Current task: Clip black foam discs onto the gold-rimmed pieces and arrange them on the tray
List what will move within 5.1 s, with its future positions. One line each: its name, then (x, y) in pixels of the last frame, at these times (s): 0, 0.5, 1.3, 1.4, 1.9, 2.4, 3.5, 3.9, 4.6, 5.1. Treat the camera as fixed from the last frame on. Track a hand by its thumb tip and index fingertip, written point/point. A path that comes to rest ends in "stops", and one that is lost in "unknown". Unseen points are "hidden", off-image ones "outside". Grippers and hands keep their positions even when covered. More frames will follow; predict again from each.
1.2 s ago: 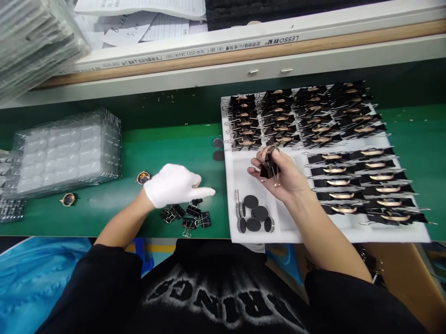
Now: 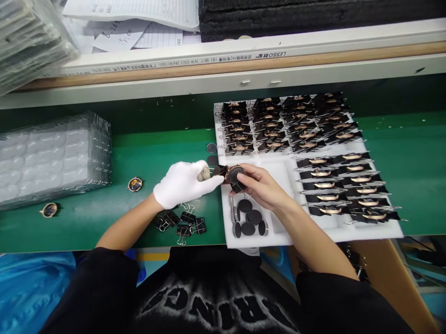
gold-rimmed piece with black foam discs and clip: (236, 177) (243, 175) (229, 184) (219, 183) (187, 162) (184, 161) (186, 162) (184, 162) (184, 161) (178, 159)
black binder clip: (219, 171) (223, 172) (172, 161) (172, 161) (173, 161) (174, 161) (176, 160) (175, 160) (175, 160) (167, 158)
left hand: (218, 177)/(201, 181) (220, 181)/(212, 178) (170, 127)/(163, 143) (164, 120)/(164, 133) (164, 129)/(162, 135) (162, 131)/(160, 135) (162, 130)/(161, 136) (163, 130)/(161, 136) (163, 129)/(162, 135) (150, 124)/(168, 141)
right hand: (236, 174)/(229, 175) (233, 183)/(236, 178) (223, 188)/(222, 191) (214, 185)/(211, 186) (188, 160)/(187, 157) (187, 157)/(185, 159) (187, 168)/(185, 159) (184, 168)/(183, 160) (184, 167)/(183, 160) (175, 162)/(176, 163)

